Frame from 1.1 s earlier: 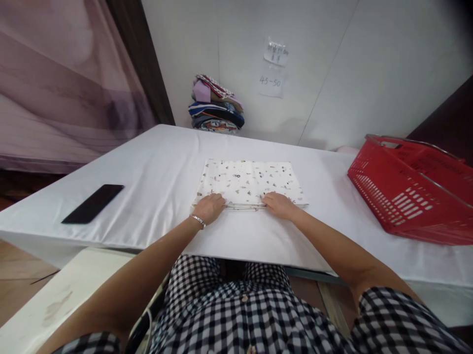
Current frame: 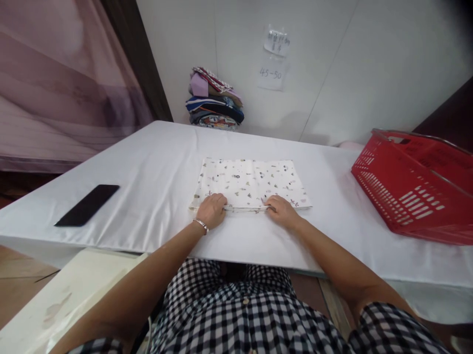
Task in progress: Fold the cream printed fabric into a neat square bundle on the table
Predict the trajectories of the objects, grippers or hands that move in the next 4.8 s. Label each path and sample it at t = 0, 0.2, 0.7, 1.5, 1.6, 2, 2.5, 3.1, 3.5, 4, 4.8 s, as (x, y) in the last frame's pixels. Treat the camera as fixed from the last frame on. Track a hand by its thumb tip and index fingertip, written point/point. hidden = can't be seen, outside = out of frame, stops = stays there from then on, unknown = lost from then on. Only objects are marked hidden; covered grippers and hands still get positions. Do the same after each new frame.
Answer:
left hand: (221, 210)/(227, 206) (230, 209)/(236, 204) (236, 203)/(238, 203) (243, 208)/(244, 206) (243, 207)/(244, 206) (241, 208)/(244, 209) (240, 206)/(244, 206) (242, 208)/(245, 208) (239, 208)/(241, 207) (234, 207)/(236, 206) (244, 208)/(246, 210)
right hand: (271, 209)/(264, 207) (265, 211)/(259, 206) (258, 204)/(254, 204) (257, 209)/(253, 208) (256, 209)/(253, 208) (257, 210)/(254, 211) (258, 208)/(253, 207) (258, 209)/(252, 205) (254, 212)/(250, 207) (257, 209)/(250, 204) (260, 207)/(252, 206)

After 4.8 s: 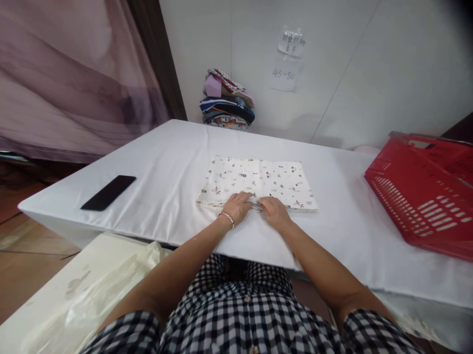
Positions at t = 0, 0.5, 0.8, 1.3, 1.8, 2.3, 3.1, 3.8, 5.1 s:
left hand: (248, 206)/(251, 208) (249, 205)/(251, 205) (248, 207)/(248, 209) (221, 206)/(229, 200) (225, 206)/(230, 206) (248, 212)/(254, 202) (249, 212)/(255, 202) (250, 212)/(255, 202) (261, 206)/(262, 204)
right hand: (265, 206)/(257, 204) (263, 208)/(259, 208) (264, 208)/(261, 210) (260, 209)/(256, 206) (258, 209)/(254, 206) (257, 208)/(254, 204) (315, 202)/(316, 207) (310, 202)/(317, 205) (316, 203)/(311, 203)

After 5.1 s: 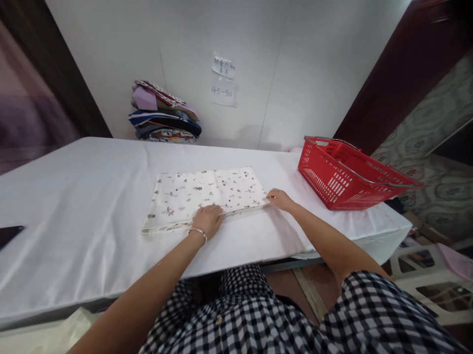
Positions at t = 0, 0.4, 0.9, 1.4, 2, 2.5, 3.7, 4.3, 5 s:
left hand: (223, 215)/(223, 213) (242, 208)/(241, 209) (246, 200)/(244, 206) (246, 201)/(244, 207) (221, 202)/(221, 195) (222, 201)/(221, 195) (222, 201)/(220, 195) (229, 202)/(228, 197) (238, 204)/(245, 203)

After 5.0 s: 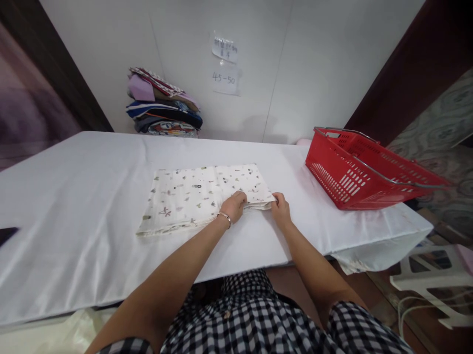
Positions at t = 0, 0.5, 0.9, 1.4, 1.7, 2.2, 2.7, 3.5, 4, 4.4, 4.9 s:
left hand: (240, 204)/(247, 203) (248, 206)/(251, 203) (254, 206)/(258, 204) (267, 201)/(269, 196) (266, 198)/(269, 198) (269, 197)/(271, 200) (268, 197)/(269, 199) (245, 211)/(244, 200) (224, 211)/(226, 206) (240, 211)/(240, 201) (244, 205)/(252, 204)

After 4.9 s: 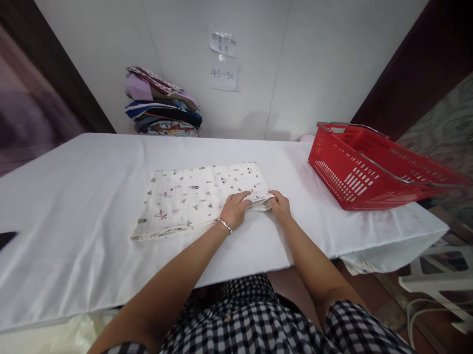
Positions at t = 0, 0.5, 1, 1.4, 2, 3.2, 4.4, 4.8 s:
left hand: (242, 207)/(251, 206) (252, 206)/(254, 205) (252, 205)/(254, 207) (255, 207)/(259, 206) (263, 205)/(264, 205) (267, 203)/(266, 205) (267, 204)/(267, 207) (269, 208)/(267, 211)
right hand: (273, 199)/(267, 193) (273, 198)/(267, 193) (272, 198)/(267, 193) (272, 201)/(267, 194) (271, 201)/(267, 194) (250, 162)/(252, 165) (237, 164)/(239, 163) (222, 167)/(225, 169)

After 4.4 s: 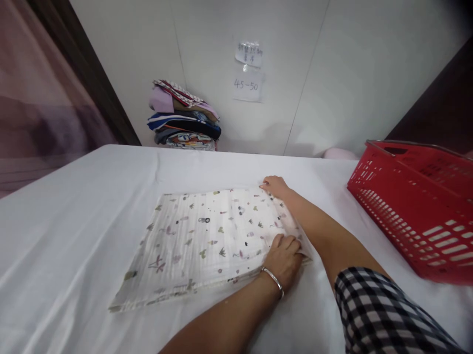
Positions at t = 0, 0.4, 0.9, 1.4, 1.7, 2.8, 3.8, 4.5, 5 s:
right hand: (259, 186)/(261, 185) (241, 190)/(244, 191) (247, 187)/(253, 190) (261, 185)/(266, 188) (279, 192)/(279, 187) (316, 257)/(313, 252) (313, 262)/(305, 250) (316, 258)/(313, 250) (315, 262)/(309, 247)

